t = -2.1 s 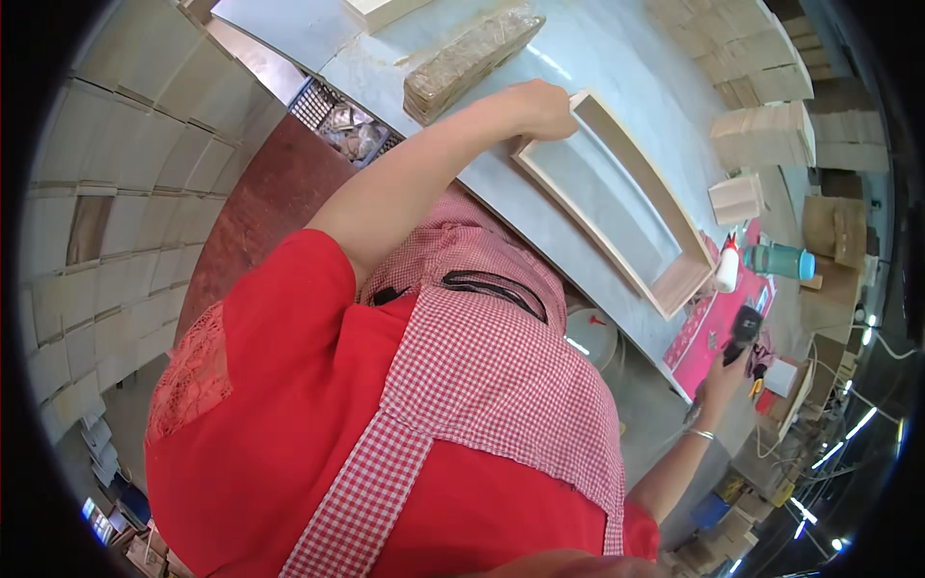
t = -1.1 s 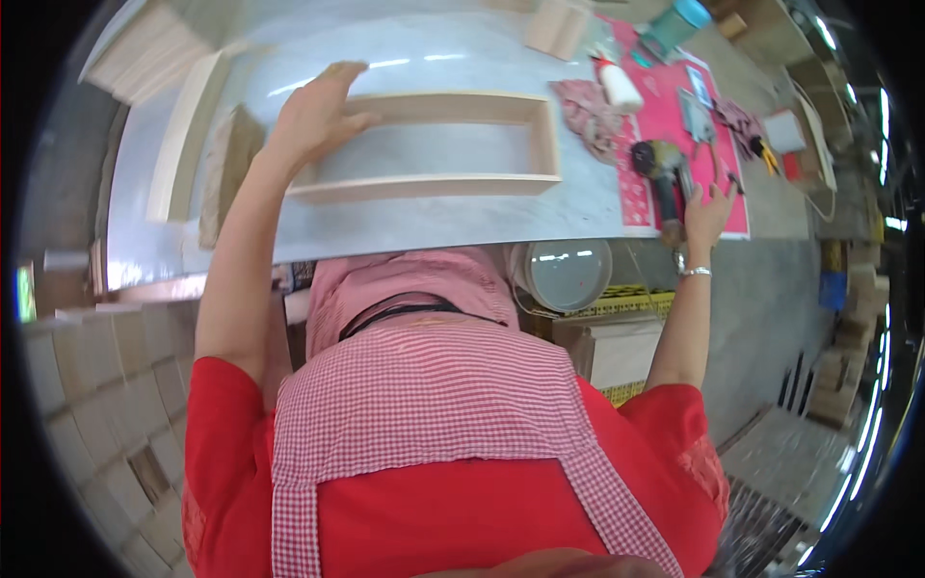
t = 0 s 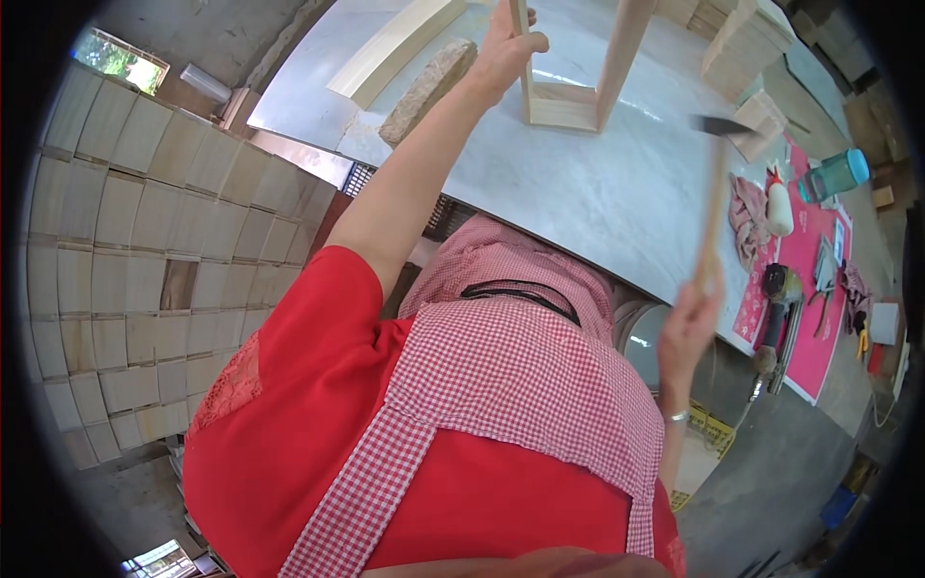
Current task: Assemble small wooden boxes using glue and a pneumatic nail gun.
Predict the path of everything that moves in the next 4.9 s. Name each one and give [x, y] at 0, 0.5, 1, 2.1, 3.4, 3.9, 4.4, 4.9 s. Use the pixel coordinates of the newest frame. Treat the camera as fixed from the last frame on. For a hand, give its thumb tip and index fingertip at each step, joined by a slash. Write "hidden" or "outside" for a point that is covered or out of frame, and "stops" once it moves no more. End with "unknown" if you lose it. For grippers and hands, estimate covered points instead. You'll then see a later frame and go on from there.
rectangular wooden box frame: [571, 51] [578, 52] [583, 49] [598, 167] [619, 133] [630, 140] [575, 136] [601, 155]
wooden-handled hammer: [714, 195] [563, 140] [606, 164] [811, 344] stops
white glue bottle with red nozzle: [779, 205] [779, 205] [779, 205] [779, 205] [841, 271] [803, 227] [588, 150] [554, 141]
left hand: [538, 43]/[530, 9] [544, 32]/[531, 0] [561, 41]/[540, 22] [596, 219]/[622, 187] [643, 82]/[619, 79] [641, 124]/[626, 99] [590, 226]/[612, 197] [588, 236]/[613, 206]
right hand: [691, 282]/[720, 255] [580, 207]/[582, 167] [611, 239]/[635, 200] [797, 272]/[816, 268] [865, 319]/[849, 292] [838, 261]/[820, 245] [608, 152]/[636, 128] [568, 145]/[599, 113]

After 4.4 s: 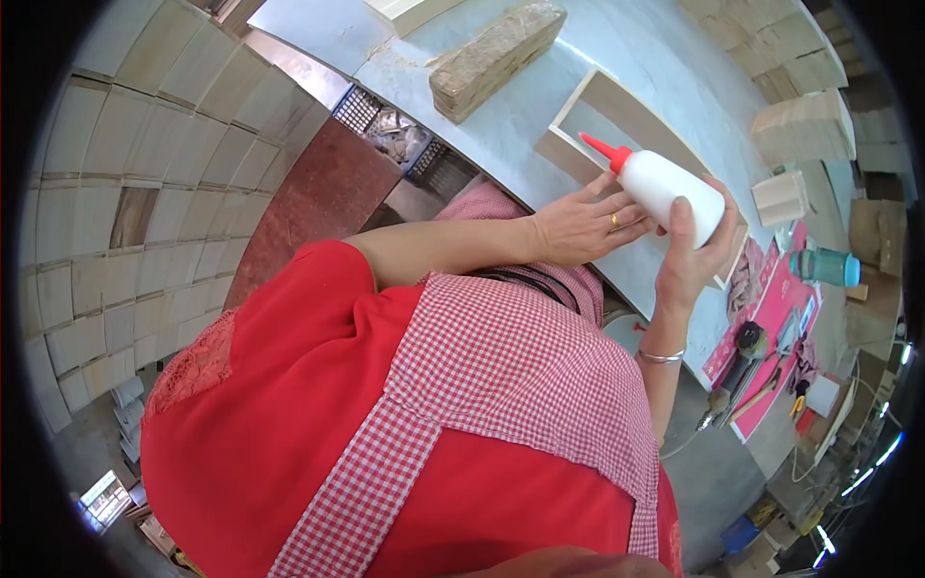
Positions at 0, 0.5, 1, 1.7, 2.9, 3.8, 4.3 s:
rectangular wooden box frame: [624, 144] [644, 175] stops
white glue bottle with red nozzle: [668, 194] [642, 175] [656, 142] [686, 131] [774, 276] [761, 333] [696, 244]
right hand: [678, 197]/[705, 181] [643, 173]/[679, 152] [657, 137]/[690, 127] [692, 121]/[718, 120] [781, 273]/[791, 281] [766, 329]/[778, 333] [712, 246]/[727, 241]

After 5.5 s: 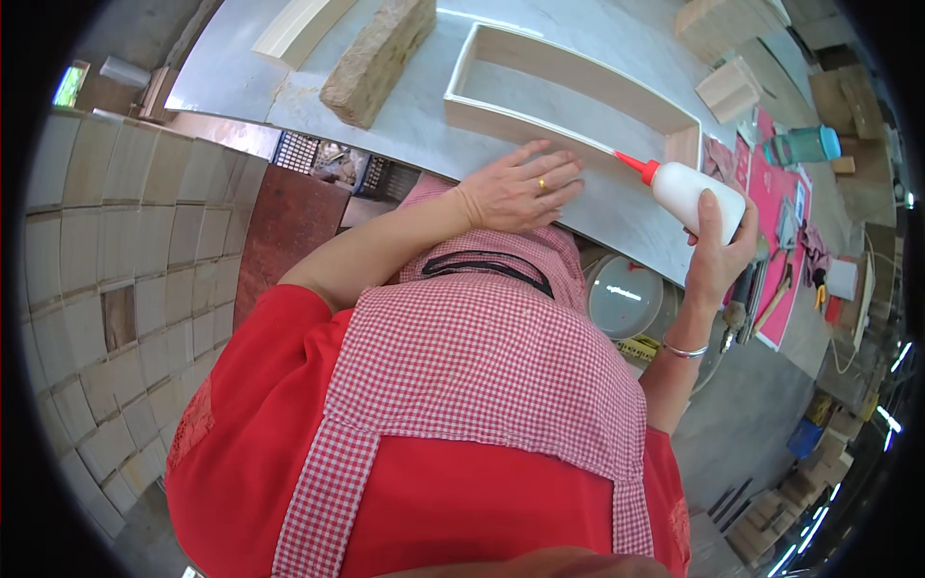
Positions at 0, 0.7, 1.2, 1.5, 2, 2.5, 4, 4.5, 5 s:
white glue bottle with red nozzle: [695, 199] [747, 251] [764, 191] [742, 156] [749, 172] stops
thin plywood panel: hidden hidden hidden hidden [624, 390] [642, 399] [560, 100] [577, 105] [568, 117]
left hand: [552, 214]/[580, 186] [546, 215]/[575, 186] [536, 216]/[561, 187] [518, 212]/[539, 185] [521, 206]/[548, 172] [526, 207]/[555, 175] [455, 117]/[440, 98] [442, 114]/[426, 103] [421, 115]/[412, 109]
right hand: [710, 191]/[724, 186] [758, 245]/[767, 249] [754, 189]/[767, 208] [726, 155]/[738, 168] [681, 391]/[673, 399] [635, 378]/[626, 415] [656, 177]/[642, 77] [634, 165]/[616, 78] [612, 170]/[601, 95]

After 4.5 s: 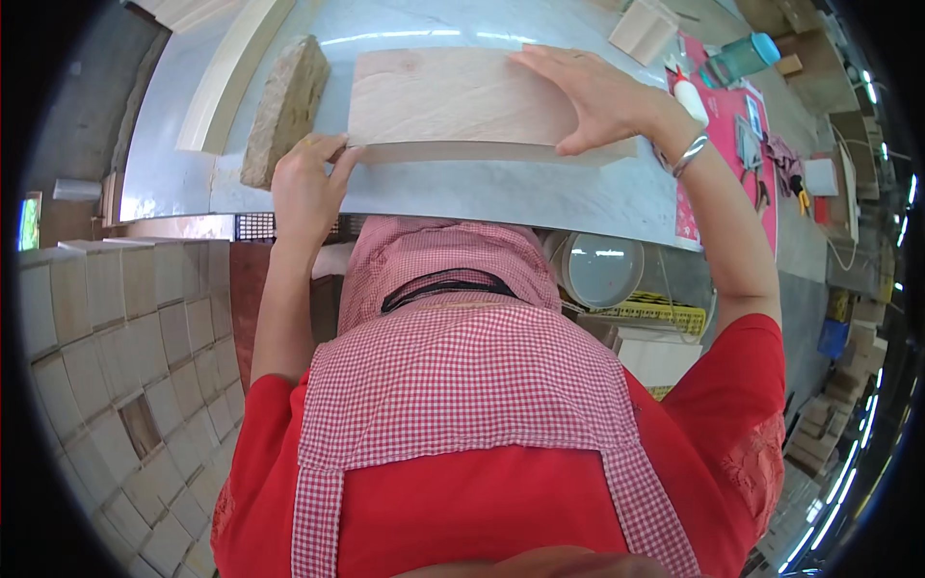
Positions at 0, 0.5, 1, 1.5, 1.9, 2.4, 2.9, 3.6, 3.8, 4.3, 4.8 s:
rectangular wooden box frame: [484, 150] [484, 150] [484, 150] [484, 150] [484, 150] [484, 150] [484, 150] [525, 140] [526, 141] [527, 143] [497, 150]
yellow pneumatic nail gun: [725, 201] [725, 201] [725, 201] [725, 201] [725, 201] [725, 201] [717, 195] [721, 185] [712, 180] [703, 173] [687, 164]
thin plywood panel: [484, 97] [482, 111] [500, 106] [505, 106] [493, 111] [501, 100] [501, 100] [484, 90] [484, 89] [477, 94] [496, 103]
left hand: [357, 151]/[341, 146] [341, 158]/[331, 154] [344, 154]/[335, 150] [345, 155]/[335, 151] [331, 166]/[323, 161] [354, 167]/[326, 160] [586, 134]/[592, 73] [600, 148]/[597, 85] [596, 140]/[593, 77] [603, 155]/[601, 93] [439, 152]/[438, 88]
right hand: [563, 137]/[517, 56] [543, 148]/[507, 78] [623, 159]/[624, 154] [622, 164]/[628, 168] [610, 168]/[613, 171] [639, 169]/[644, 160] [700, 215]/[727, 204] [707, 210]/[717, 211] [699, 200]/[708, 202] [690, 193]/[702, 199] [674, 188]/[685, 185]

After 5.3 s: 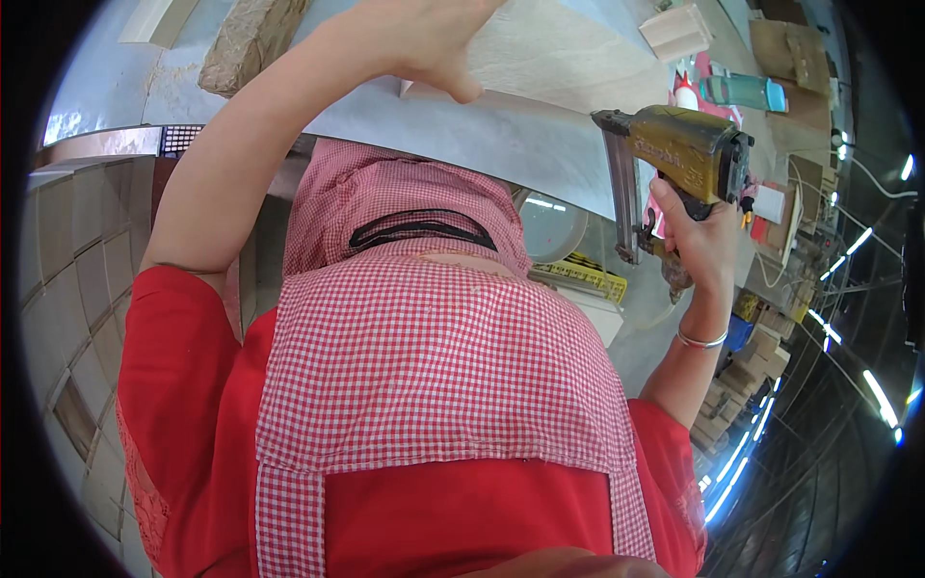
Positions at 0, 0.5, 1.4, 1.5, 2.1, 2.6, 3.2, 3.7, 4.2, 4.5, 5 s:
rectangular wooden box frame: [513, 104] [494, 99] [419, 64] [419, 64] [459, 43] [475, 59] [482, 81] [480, 94] [481, 85] [512, 95] [563, 142]
yellow pneumatic nail gun: [676, 162] [677, 160] [578, 99] [581, 102] [652, 154] [673, 217] [664, 210] [658, 201] [653, 204] [698, 186] [703, 205]
thin plywood panel: [542, 55] [522, 48] [472, 16] [475, 15] [468, 21] [534, 41] [544, 74] [543, 85] [539, 76] [536, 59] [560, 88]
left hand: [479, 83]/outside [449, 71]/outside [436, 76]/outside [435, 75]/outside [427, 174]/[370, 68] outside outside outside outside [403, 0]/outside [542, 97]/[568, 50]
right hand: [656, 179]/[662, 181] [650, 173]/[660, 175] [553, 144]/[575, 139] [551, 147]/[576, 143] [623, 193]/[640, 161] [657, 236]/[678, 220] [642, 237]/[658, 211] [637, 228]/[648, 209] [634, 232]/[651, 200] [674, 201]/[682, 199] [684, 220]/[685, 230]

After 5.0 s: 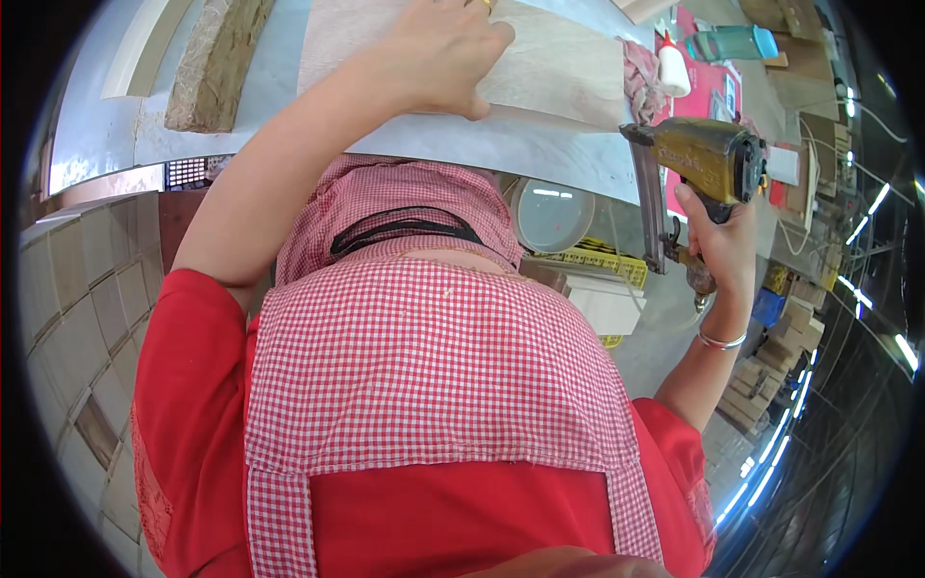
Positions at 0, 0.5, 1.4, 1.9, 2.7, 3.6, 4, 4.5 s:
rectangular wooden box frame: [499, 116] [497, 116] [526, 107] [443, 102] [391, 75] [400, 69] [396, 72] [393, 66]
yellow pneumatic nail gun: [697, 166] [696, 167] [670, 145] [676, 136] [542, 118] [515, 16] [510, 16] [673, 66]
thin plywood panel: [491, 61] [489, 65] [532, 52] [459, 48] [453, 42] [433, 37] [427, 39] [466, 43]
left hand: [490, 77]/[502, 21] [475, 87]/[483, 30] [502, 71]/[504, 5] [397, 134]/outside [412, 117]/outside [422, 117]/outside [419, 120]/outside [415, 119]/outside
right hand: [677, 186]/[683, 199] [667, 191]/[673, 197] [644, 171]/[651, 171] [646, 170]/[656, 167] [503, 173]/[531, 142] [497, 71]/[528, 56] [490, 82]/[518, 35] [653, 87]/[663, 96]

